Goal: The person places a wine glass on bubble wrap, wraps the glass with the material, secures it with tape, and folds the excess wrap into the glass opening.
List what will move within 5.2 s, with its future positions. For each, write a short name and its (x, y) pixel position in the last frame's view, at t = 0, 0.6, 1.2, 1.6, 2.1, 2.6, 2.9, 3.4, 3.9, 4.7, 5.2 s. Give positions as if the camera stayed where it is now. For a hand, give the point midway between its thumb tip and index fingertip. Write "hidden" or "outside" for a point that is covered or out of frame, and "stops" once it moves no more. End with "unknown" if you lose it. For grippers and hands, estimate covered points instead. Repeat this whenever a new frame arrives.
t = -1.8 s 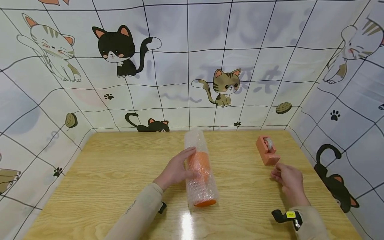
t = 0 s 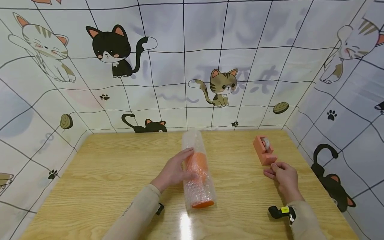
piece of clear tape: (273, 163) (272, 163) (272, 164) (265, 165) (248, 166) (235, 165) (227, 162) (214, 161) (202, 159) (197, 158) (196, 158)
right hand: (274, 166) (273, 165) (273, 166) (266, 167) (250, 165) (238, 163) (230, 163) (217, 163) (206, 161) (202, 161) (202, 161)

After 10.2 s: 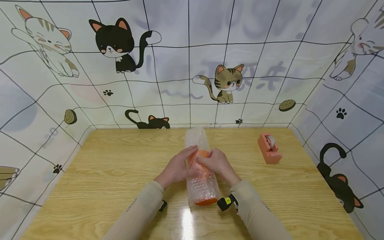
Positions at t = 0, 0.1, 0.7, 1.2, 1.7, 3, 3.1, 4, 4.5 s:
orange glass in bubble wrap: (201, 169) (201, 169) (201, 169) (201, 168) (201, 168) (201, 161) (201, 161) (201, 153) (201, 149)
right hand: (205, 160) (204, 160) (208, 159) (209, 159) (210, 160) (210, 152) (210, 151) (211, 146) (211, 146)

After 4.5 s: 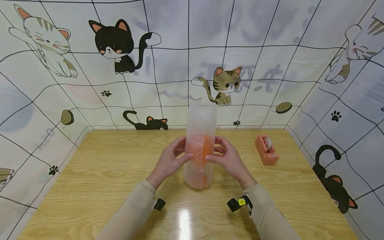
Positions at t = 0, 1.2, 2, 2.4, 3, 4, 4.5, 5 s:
left hand: (194, 146) (193, 151) (191, 156) (190, 157) (191, 158) (195, 147) stops

